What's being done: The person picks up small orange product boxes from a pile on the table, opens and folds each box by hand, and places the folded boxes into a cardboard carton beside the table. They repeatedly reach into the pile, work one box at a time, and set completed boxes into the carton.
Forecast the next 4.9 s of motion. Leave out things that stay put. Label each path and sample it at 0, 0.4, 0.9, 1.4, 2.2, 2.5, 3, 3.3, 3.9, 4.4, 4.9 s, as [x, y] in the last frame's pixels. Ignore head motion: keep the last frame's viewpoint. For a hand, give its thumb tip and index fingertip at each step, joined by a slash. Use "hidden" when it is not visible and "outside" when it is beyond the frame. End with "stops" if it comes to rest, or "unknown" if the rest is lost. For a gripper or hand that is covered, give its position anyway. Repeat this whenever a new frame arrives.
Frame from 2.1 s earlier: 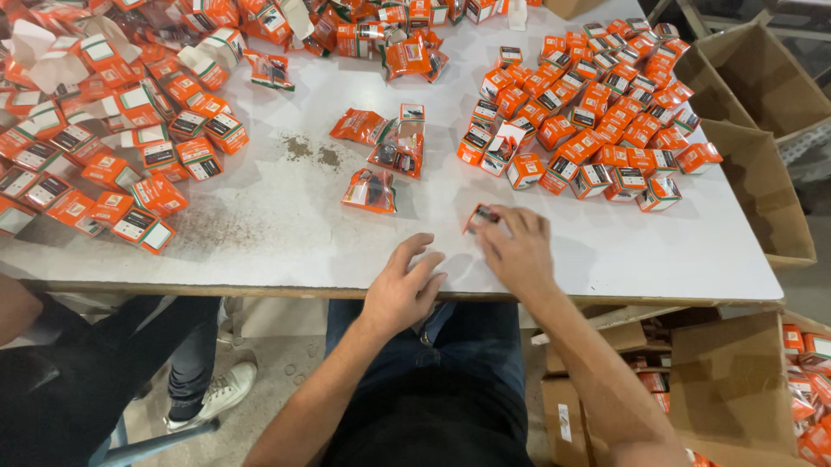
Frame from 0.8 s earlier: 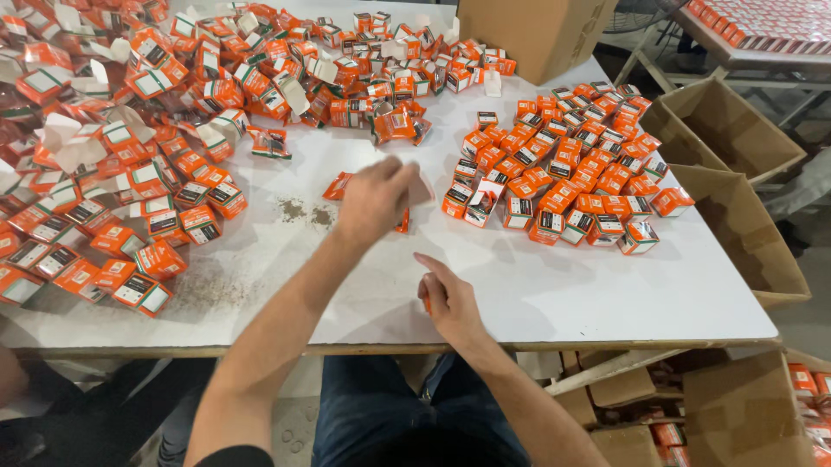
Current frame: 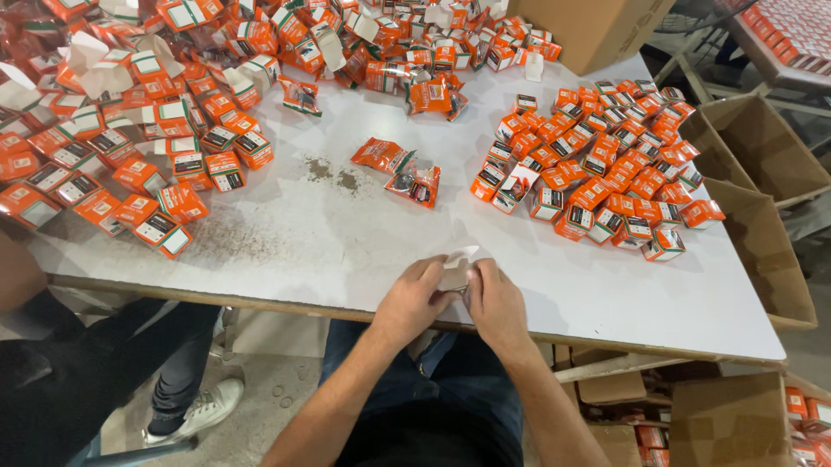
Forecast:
small orange product box: [454, 271] [458, 281] [460, 277] [462, 273] [466, 271] [468, 279] [465, 289] [465, 289] [535, 209] [545, 206] [545, 206]
orange plastic parts packet: [473, 283] [496, 299] [462, 279] [466, 276] hidden hidden hidden hidden hidden hidden hidden
orange plastic parts packet: [300, 96] [300, 96] [300, 96] [300, 96] [300, 96] [300, 96] [300, 96] [300, 96] [300, 96] [300, 96] [338, 105]
left hand: [458, 297]/[447, 268] [459, 304]/[462, 260] [460, 302]/[457, 274] [457, 305]/[463, 279] [453, 298]/[456, 281] [456, 306]/[454, 288] [460, 309]/[455, 277] [458, 311]/[463, 280] [406, 207]/[400, 166] [293, 17]/outside [345, 54]/[340, 30]
right hand: [469, 271]/[475, 263] [486, 309]/[511, 286] [463, 302]/[471, 283] [471, 285]/[469, 274] [466, 293]/[459, 270] [471, 287]/[475, 268] [473, 305]/[469, 283] [475, 299]/[471, 283] [530, 232]/[538, 204] [485, 254]/[489, 247] [477, 269]/[481, 259]

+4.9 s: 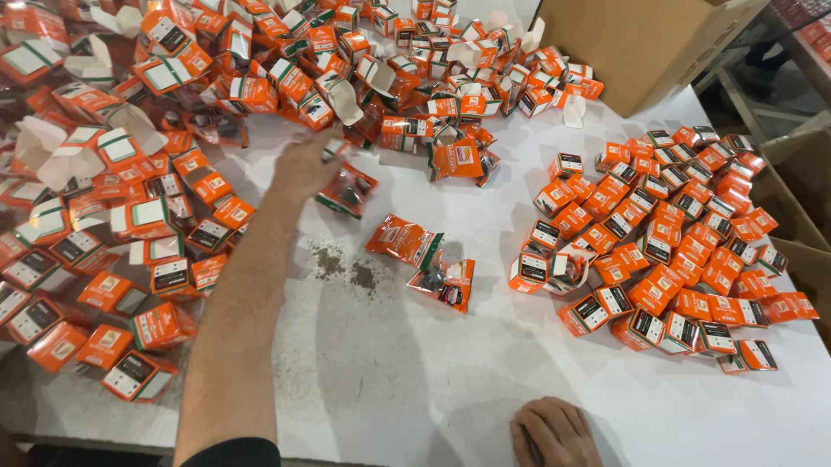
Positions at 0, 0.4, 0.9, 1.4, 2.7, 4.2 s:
small orange product box: [332, 147] [412, 248] [412, 352] outside outside outside
orange plastic parts packet: [443, 282] [443, 294] [512, 368] [489, 442] [490, 427] [487, 441]
orange plastic parts packet: [345, 188] [411, 289] stops
left hand: [353, 157]/[347, 123] [434, 262]/[432, 210] [446, 362]/[411, 346] outside outside outside
right hand: [517, 423]/[522, 412] [436, 347]/[437, 303] [540, 439]/[536, 416] outside outside outside

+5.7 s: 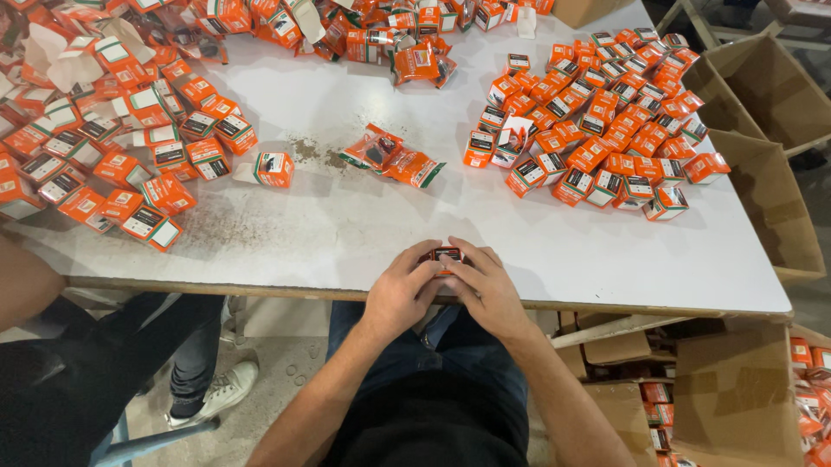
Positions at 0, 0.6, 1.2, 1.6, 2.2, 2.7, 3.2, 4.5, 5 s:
small orange product box: [444, 259] [544, 185] stops
small orange product box: [271, 169] [277, 170] [385, 225] [439, 255] [457, 255] [467, 254] [460, 237] [474, 239] [471, 255]
orange plastic parts packet: [413, 167] [413, 167] [452, 275] [488, 272] [491, 280] [494, 287] [468, 252] [475, 240] hidden
left hand: [439, 281]/[439, 265] [288, 157]/[246, 127] [380, 247]/[385, 232] [420, 281]/[434, 273] [449, 296]/[447, 263] [458, 281]/[461, 242] [453, 280]/[453, 225] [463, 273]/[473, 245] [470, 279]/[460, 259]
right hand: [451, 283]/[446, 259] [407, 162]/[411, 134] [432, 297]/[451, 272] [487, 256]/[479, 246] [477, 241]/[477, 229] [489, 301]/[502, 264] [457, 273]/[462, 227] [488, 259]/[492, 226] [480, 259]/[478, 236]

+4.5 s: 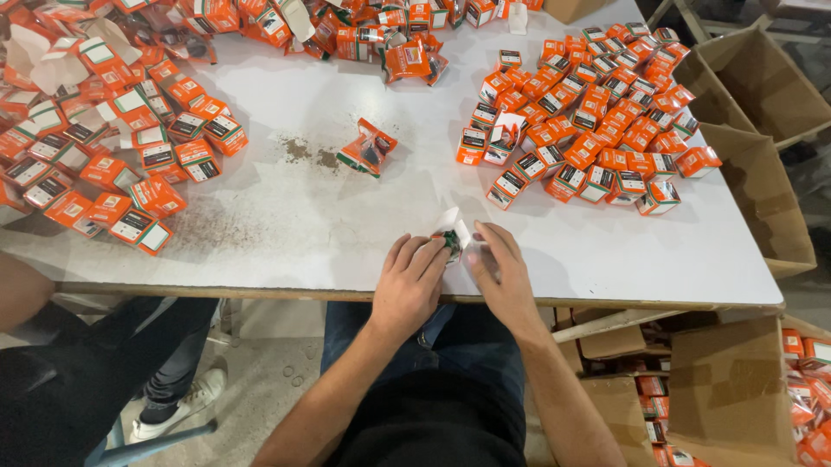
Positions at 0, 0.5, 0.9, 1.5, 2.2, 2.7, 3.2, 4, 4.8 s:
small orange product box: [449, 240] [448, 255] [449, 258] [457, 262] [452, 261] hidden hidden hidden hidden
small orange product box: hidden hidden hidden [364, 39] [364, 39] [364, 39] [372, 5] [456, 1] [397, 71]
orange plastic parts packet: [367, 148] [367, 148] [367, 148] [367, 148] [367, 148] [384, 135] [425, 168] [455, 105] [448, 185]
orange plastic parts packet: [406, 61] [406, 61] [406, 61] [406, 61] [406, 61] [406, 61] [406, 61] [439, 74] [408, 139]
orange plastic parts packet: hidden hidden hidden hidden hidden [437, 57] [437, 57] [466, 68] [459, 143]
orange plastic parts packet: hidden hidden hidden hidden hidden hidden [434, 6] [472, 34] [455, 104]
left hand: [439, 273]/[447, 247] [447, 278]/[437, 259] [449, 277]/[431, 244] [448, 281]/[446, 268] [450, 283]/[444, 246] [393, 147]/[388, 126] [413, 13]/outside [475, 34]/[462, 8] [379, 45]/outside
right hand: [464, 260]/[467, 227] [458, 259]/[455, 237] [454, 267]/[449, 245] [462, 278]/[461, 252] [461, 284]/[449, 271] [471, 142]/[474, 122] [406, 190]/[421, 174] [440, 149]/[441, 130] [447, 210]/[433, 195]

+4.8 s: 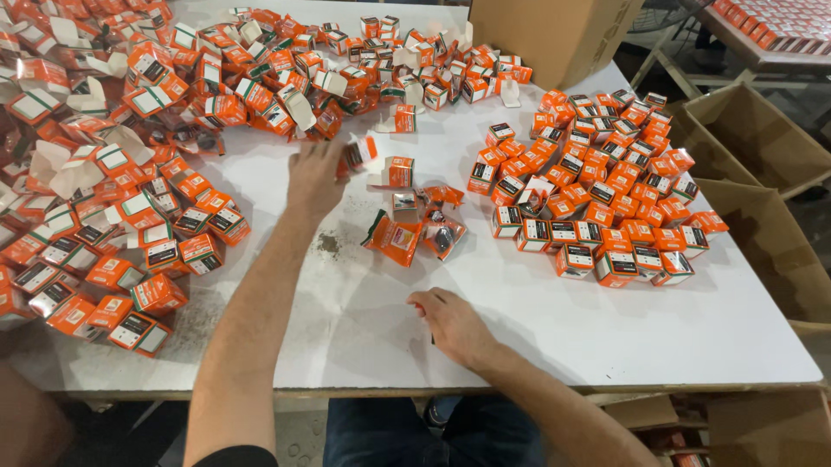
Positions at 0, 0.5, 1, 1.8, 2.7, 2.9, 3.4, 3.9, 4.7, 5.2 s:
small orange product box: [356, 154] [418, 340] [439, 349] [443, 335] [437, 321] [438, 327] [437, 322] [436, 325] [433, 335] [436, 338]
orange plastic parts packet: [423, 311] [448, 357] [473, 358] [471, 374] [429, 353] [429, 355] hidden hidden hidden hidden
left hand: [357, 170]/[353, 129] [413, 393]/[423, 365] [416, 396]/[426, 369] [441, 392]/[434, 338] [433, 380]/[426, 343] [427, 385]/[414, 352] [430, 381]/[427, 361] [432, 380]/[424, 357] [427, 382]/[412, 355] [419, 392]/[424, 386]
right hand: [430, 319]/[415, 304] [433, 353]/[434, 332] [458, 348]/[460, 338] [473, 389]/[488, 354] [440, 390]/[437, 362] [437, 378]/[439, 356] [439, 380]/[430, 352] [435, 352]/[431, 343] [436, 369]/[428, 353] [447, 386]/[427, 367]

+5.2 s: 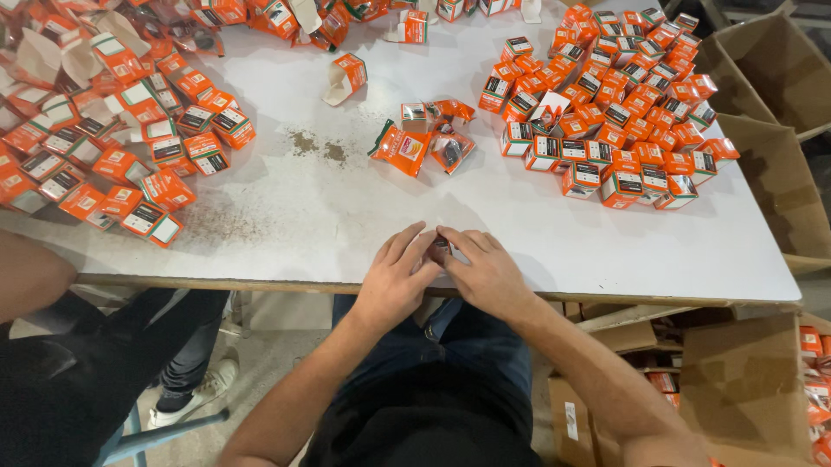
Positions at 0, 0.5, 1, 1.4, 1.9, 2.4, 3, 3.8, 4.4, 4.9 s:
small orange product box: [439, 246] [586, 174] stops
small orange product box: [345, 75] [344, 67] [411, 134] stops
small orange product box: hidden hidden [352, 43] [403, 38] [456, 256] [458, 246] [449, 247] [457, 248] stops
orange plastic parts packet: [401, 148] [389, 134] [419, 206] [432, 199] [485, 237] [484, 239] [467, 241] [457, 257] [463, 247] hidden
left hand: [426, 273]/[432, 264] [358, 60]/[346, 24] [373, 36]/[368, 27] [401, 52]/[407, 38] [431, 259]/[445, 248] [455, 268]/[442, 248] [447, 273]/[446, 221] [450, 277]/[450, 244] [451, 277]/[457, 247] [442, 276]/[453, 258]
right hand: [453, 268]/[435, 250] [372, 167]/[367, 131] [408, 233]/[409, 201] [433, 215]/[422, 198] [465, 231]/[470, 211] [472, 229]/[478, 217] [476, 270]/[478, 241] [460, 252]/[460, 237] [475, 256]/[479, 230] [469, 257]/[466, 232]

